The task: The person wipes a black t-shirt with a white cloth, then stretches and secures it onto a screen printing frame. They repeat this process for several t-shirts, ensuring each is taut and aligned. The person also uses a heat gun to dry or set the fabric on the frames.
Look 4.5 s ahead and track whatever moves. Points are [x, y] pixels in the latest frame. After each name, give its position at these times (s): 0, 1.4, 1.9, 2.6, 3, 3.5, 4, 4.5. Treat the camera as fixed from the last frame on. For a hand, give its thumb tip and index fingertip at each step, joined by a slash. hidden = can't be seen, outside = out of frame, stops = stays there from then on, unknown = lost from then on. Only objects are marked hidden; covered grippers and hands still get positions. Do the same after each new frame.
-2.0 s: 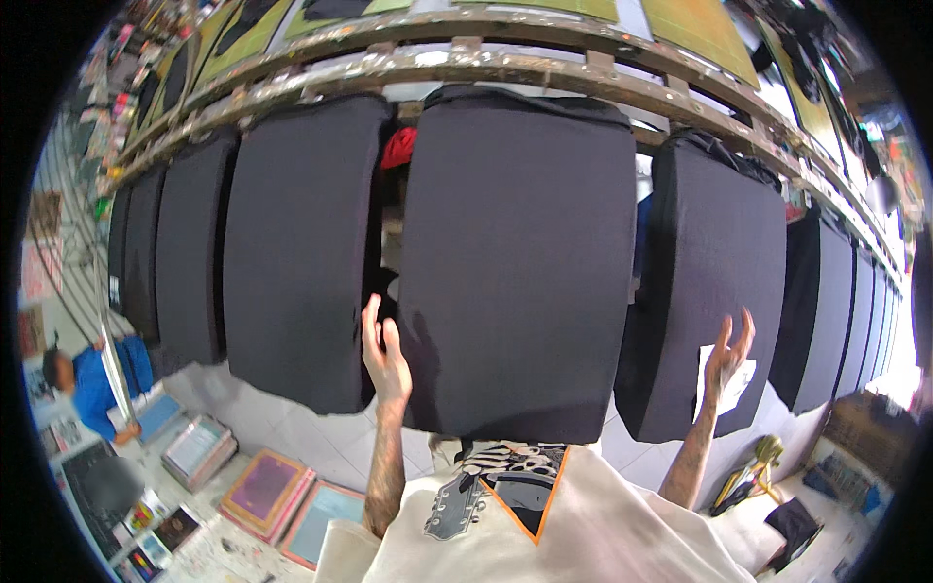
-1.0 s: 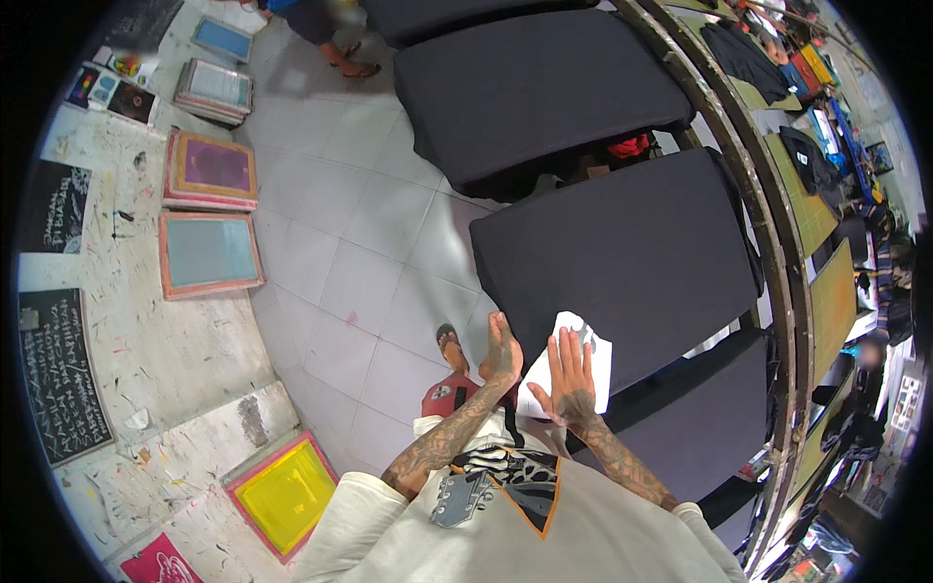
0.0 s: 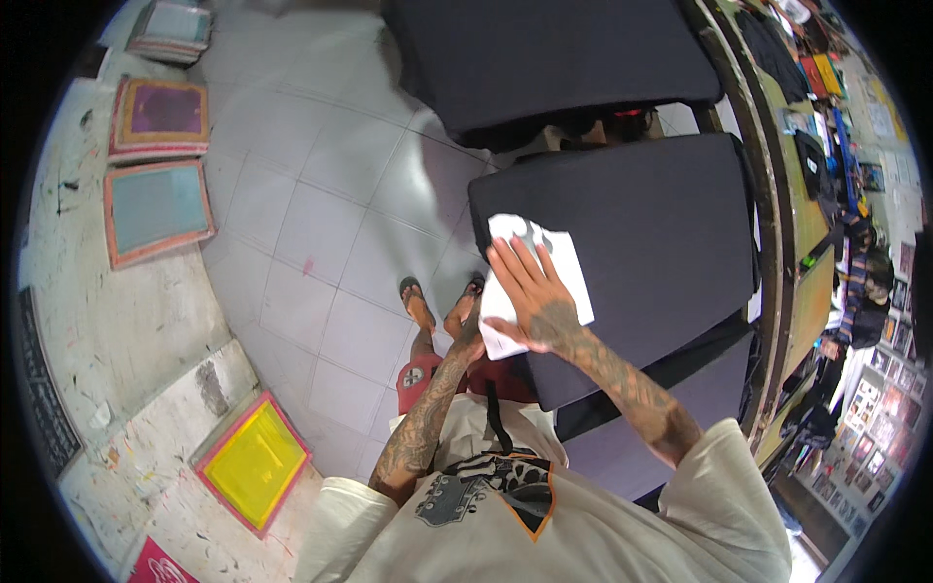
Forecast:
white paper sheet with dark print: [536, 284] [607, 309] [550, 301] [588, 172] [580, 252] [548, 369] [558, 404] [569, 402]
left hand: [488, 295]/[499, 290] [497, 294]/[499, 300] [490, 288]/[496, 284] [499, 295]/[495, 305] [422, 289]/[417, 271] [593, 188]/[590, 163] [566, 125]/[553, 120] [588, 178]/[583, 172]
right hand: [490, 321]/[497, 252] [564, 305]/[607, 269] [489, 326]/[517, 259] [534, 161]/[575, 116] [519, 266]/[543, 204] [482, 388]/[510, 340] [500, 400]/[518, 376] [534, 390]/[538, 375]

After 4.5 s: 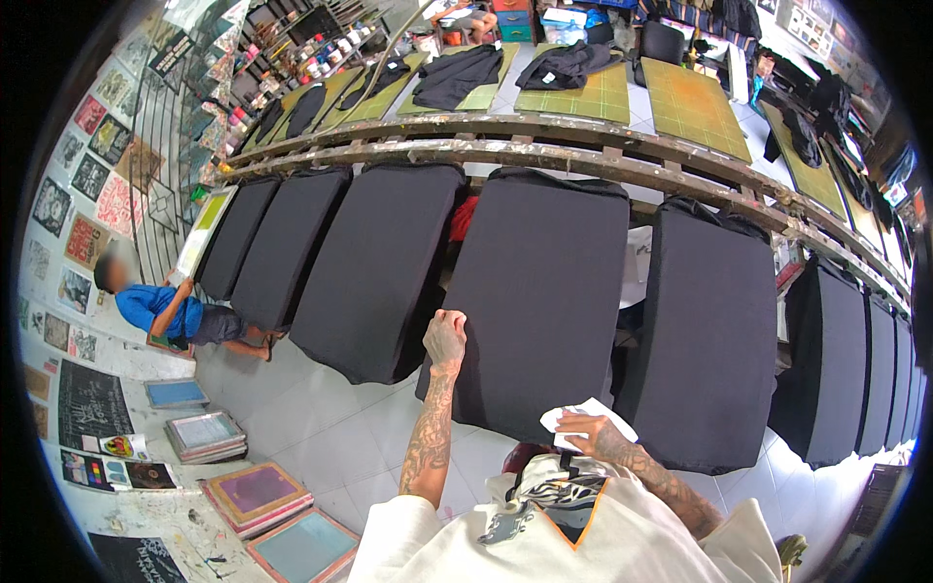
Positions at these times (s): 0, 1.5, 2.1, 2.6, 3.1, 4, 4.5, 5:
white paper sheet with dark print: [588, 423] [737, 193] [740, 189] [740, 189] hidden hidden hidden hidden
left hand: [463, 318]/[459, 318] [509, 562]/[505, 554] [582, 516]/[580, 510] [533, 576]/[522, 569] [436, 536]/[440, 530] [352, 538]/[357, 537] [227, 480]/[228, 477] [236, 473]/[239, 472]
right hand: [569, 439]/[560, 429] [734, 201]/[734, 207] [706, 238]/[714, 216] [501, 515]/[480, 503] [465, 452]/[472, 446] [278, 421]/[278, 421] [278, 423]/[284, 426] [195, 378]/[198, 377]

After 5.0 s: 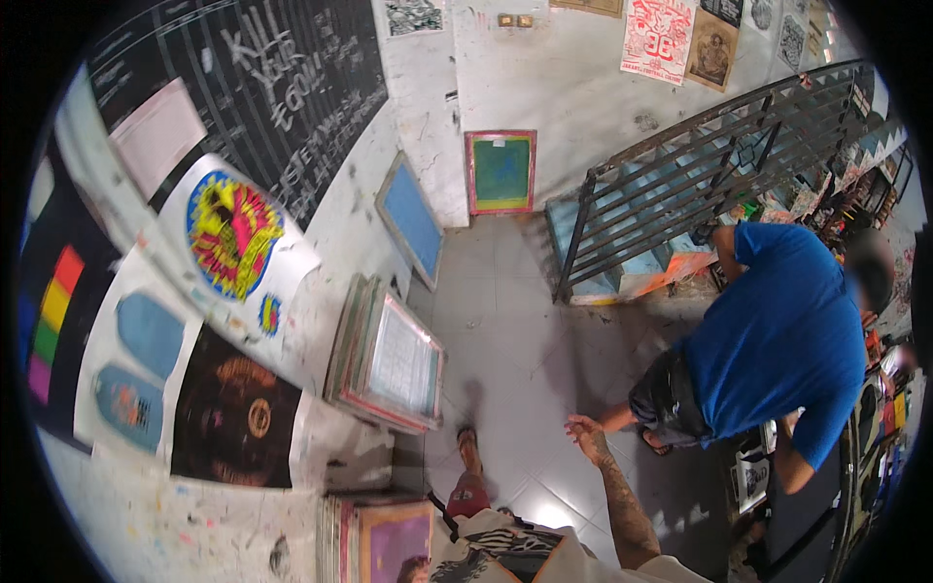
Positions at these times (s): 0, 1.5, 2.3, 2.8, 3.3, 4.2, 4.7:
left hand: [426, 548]/[431, 552] [621, 248]/[618, 259] [749, 249]/[743, 259] [819, 300]/[831, 313] [815, 306]/[824, 321] stops
right hand: [572, 425]/[569, 419] [606, 344]/[602, 347] [815, 303]/[822, 318] [811, 311]/[821, 328] [806, 318]/[814, 328] [804, 318]/[814, 328] [817, 298]/[825, 314]

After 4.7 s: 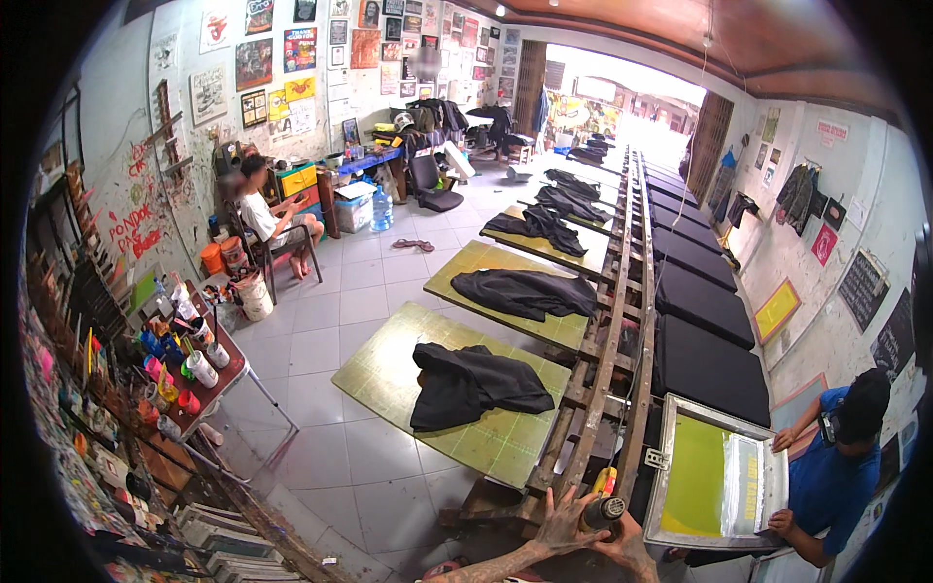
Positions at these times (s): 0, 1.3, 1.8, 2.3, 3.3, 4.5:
yellow and black heat gun: [602, 509] [593, 500] [586, 473] [574, 475] [570, 447] [500, 410]
crumpled white paper: hidden hidden [594, 500] [580, 507] [577, 484] [533, 448]
roll of tape: hidden hidden hidden hidden [588, 513] [598, 491]
left hand: [605, 535]/[595, 495] [598, 525]/[589, 491] [586, 495]/[576, 482] [577, 504]/[566, 482] [574, 470]/[563, 454] [506, 425]/[495, 413]
right hand: [588, 541]/[605, 505] [686, 494]/[681, 466] [571, 522]/[618, 498] [559, 517]/[610, 483] [552, 524]/[603, 496] [577, 510]/[608, 479]

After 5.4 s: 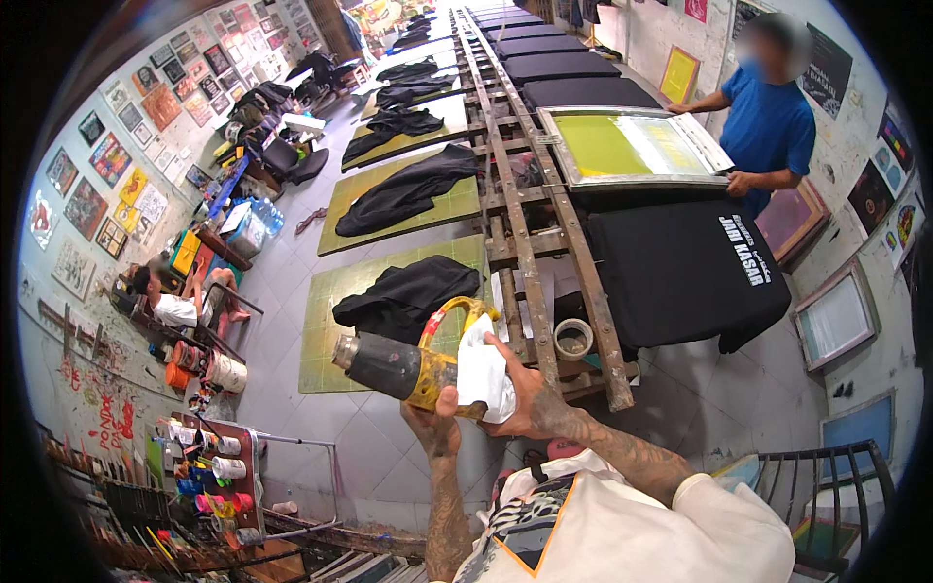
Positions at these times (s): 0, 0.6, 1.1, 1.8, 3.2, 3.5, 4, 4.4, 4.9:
yellow and black heat gun: [410, 369] [400, 430] [466, 402] [507, 322] [474, 311] stops
crumpled white paper: [484, 373] [470, 413] [521, 407] [609, 407] [360, 393] [277, 419] [237, 363] [222, 332] [228, 269]
left hand: [449, 389]/[431, 368] [451, 438]/[419, 408] [502, 419]/[472, 400] [535, 346]/[510, 322] [372, 437]/[375, 423] [277, 459]/[291, 453] [240, 376]/[257, 374] [238, 348]/[249, 348] [244, 281]/[252, 281]
right hand: [488, 423]/[494, 335] [486, 460]/[467, 371] [523, 444]/[513, 397] [614, 425]/[612, 425] [404, 409]/[404, 398] [310, 424]/[317, 410] [283, 377]/[287, 371] [254, 340]/[251, 338] [247, 269]/[248, 260]

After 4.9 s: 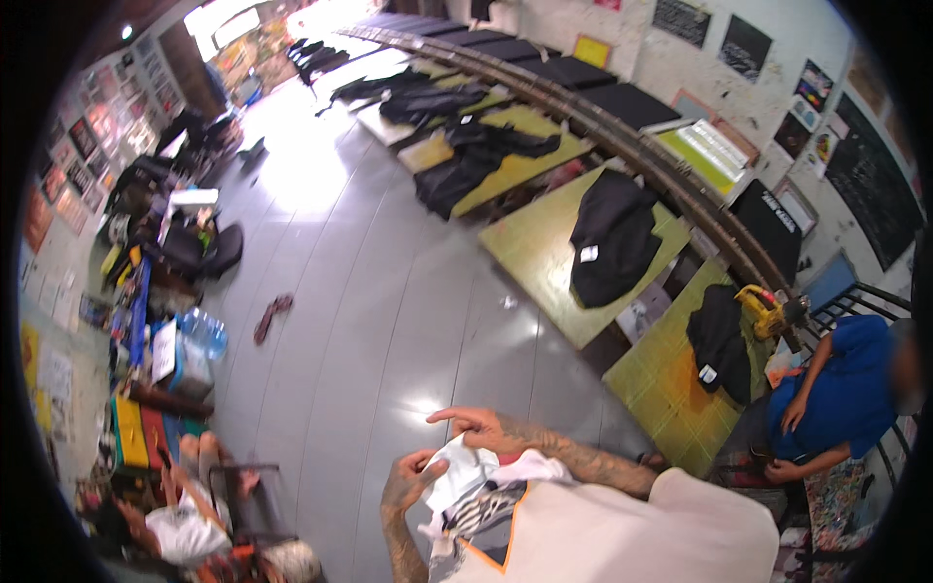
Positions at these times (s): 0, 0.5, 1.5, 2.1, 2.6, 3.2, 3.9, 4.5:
crumpled white paper: [458, 469] [471, 309] [595, 110] [560, 103] [554, 101] [551, 96] [549, 78] [549, 78]
left hand: [446, 464]/[446, 455] [462, 318]/[466, 322] [519, 167]/[513, 150] stops
right hand: [470, 441]/[442, 427] [485, 319]/[484, 313] [607, 128]/[609, 129] [559, 106]/[562, 106] [560, 107]/[567, 104] [563, 103]/[565, 101] [550, 142]/[550, 135] [508, 249]/[541, 246]

